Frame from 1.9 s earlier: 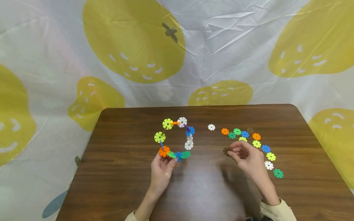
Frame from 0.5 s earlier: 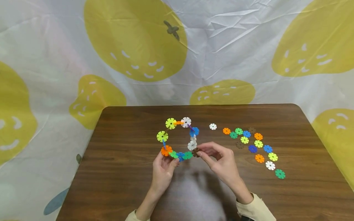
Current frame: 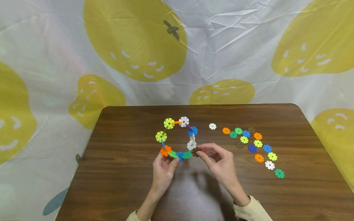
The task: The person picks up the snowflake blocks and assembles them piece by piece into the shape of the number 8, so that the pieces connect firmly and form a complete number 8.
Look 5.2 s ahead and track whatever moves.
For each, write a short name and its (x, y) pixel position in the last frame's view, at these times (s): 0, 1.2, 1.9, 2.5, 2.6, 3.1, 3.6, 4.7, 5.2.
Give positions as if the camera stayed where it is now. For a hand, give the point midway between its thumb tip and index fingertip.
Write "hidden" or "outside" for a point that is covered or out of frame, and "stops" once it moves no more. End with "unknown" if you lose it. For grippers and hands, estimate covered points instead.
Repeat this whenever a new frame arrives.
multicolored snowflake block ring: (177, 139) (179, 133) (175, 135) (175, 136) (175, 136) (173, 135) (171, 134) (174, 134) (175, 134)
brown snowflake block: (195, 152) (190, 152) (184, 156) (181, 157) stops
white snowflake block: (212, 126) (212, 126) (212, 126) (212, 126) (212, 126) (213, 126) (208, 139) (188, 154) (187, 154)
right hand: (200, 147) (193, 150) (192, 148) (200, 145) (205, 141) (212, 126) (208, 139) (191, 152) (191, 152)

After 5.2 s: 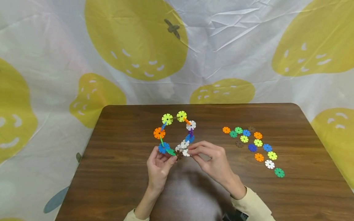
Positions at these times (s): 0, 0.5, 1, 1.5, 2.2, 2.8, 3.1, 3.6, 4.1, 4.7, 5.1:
white snowflake block: (186, 152) (183, 155) (182, 157) (183, 158) (182, 154) (183, 154) (181, 155) (180, 154) (181, 155) (179, 155) (183, 154)

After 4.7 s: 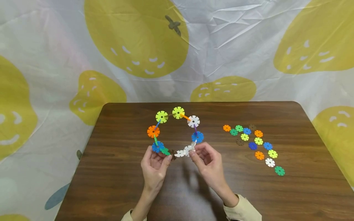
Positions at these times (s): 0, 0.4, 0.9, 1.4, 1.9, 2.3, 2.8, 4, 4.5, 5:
multicolored snowflake block ring: (175, 133) (180, 132) (181, 133) (182, 133) (174, 145) (170, 148) (159, 151) (160, 153) (165, 155) (166, 155)
brown snowflake block: (173, 155) (176, 154) (177, 155) (178, 154) (177, 159) (176, 163) (174, 167) (177, 167) (180, 172) (180, 173)
white snowflake block: (180, 153) (184, 153) (185, 154) (186, 152) (185, 160) (183, 164) (175, 163) (176, 161) (180, 165) (180, 167)
orange snowflake block: (226, 128) (226, 128) (226, 128) (226, 128) (226, 128) (226, 128) (226, 128) (214, 143) (200, 143) (188, 150)
left hand: (171, 151) (174, 150) (175, 152) (161, 148) (187, 151) (186, 154) (177, 153) (177, 152) (181, 156) (182, 157)
right hand: (192, 150) (194, 151) (195, 153) (195, 150) (192, 155) (190, 156) (209, 132) (213, 141) (202, 140) (192, 145)

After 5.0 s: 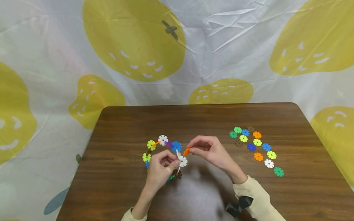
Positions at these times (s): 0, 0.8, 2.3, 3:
dark green snowflake block: (233, 134) (233, 134) (233, 135) (224, 143)
right hand: (191, 147) (187, 151) (227, 132) (224, 141)

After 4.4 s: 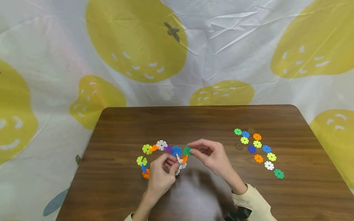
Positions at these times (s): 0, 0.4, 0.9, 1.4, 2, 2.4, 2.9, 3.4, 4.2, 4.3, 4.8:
multicolored snowflake block ring: (161, 158) (164, 159) (172, 168) (180, 177) (182, 180) (182, 180) (179, 180) (179, 178) (179, 177) (179, 177) (180, 183)
brown snowflake block: (178, 176) (182, 176) (191, 176) (198, 181) (200, 181) (200, 176) (197, 175) (196, 173) (196, 172) (197, 173) (197, 179)
white snowflake block: (179, 171) (182, 171) (190, 171) (196, 174) (198, 174) (196, 173) (193, 171) (191, 169) (191, 169) (192, 170) (192, 175)
dark green snowflake block: (188, 151) (188, 150) (189, 148) (189, 151) (186, 154) (184, 155) (180, 155) (178, 153) (179, 153) (179, 154) (181, 156)
brown snowflake block: (239, 146) (239, 146) (239, 146) (239, 146) (239, 146) (239, 146) (238, 146) (230, 150) (219, 154) (218, 154) (198, 150)
left hand: (180, 161) (184, 160) (186, 162) (182, 158) (187, 153) (184, 153) (180, 152) (179, 151) (179, 151) (180, 151) (182, 153)
right hand: (191, 147) (192, 147) (194, 144) (193, 148) (191, 150) (206, 142) (233, 145) (228, 149) (220, 151) (218, 152) (201, 146)

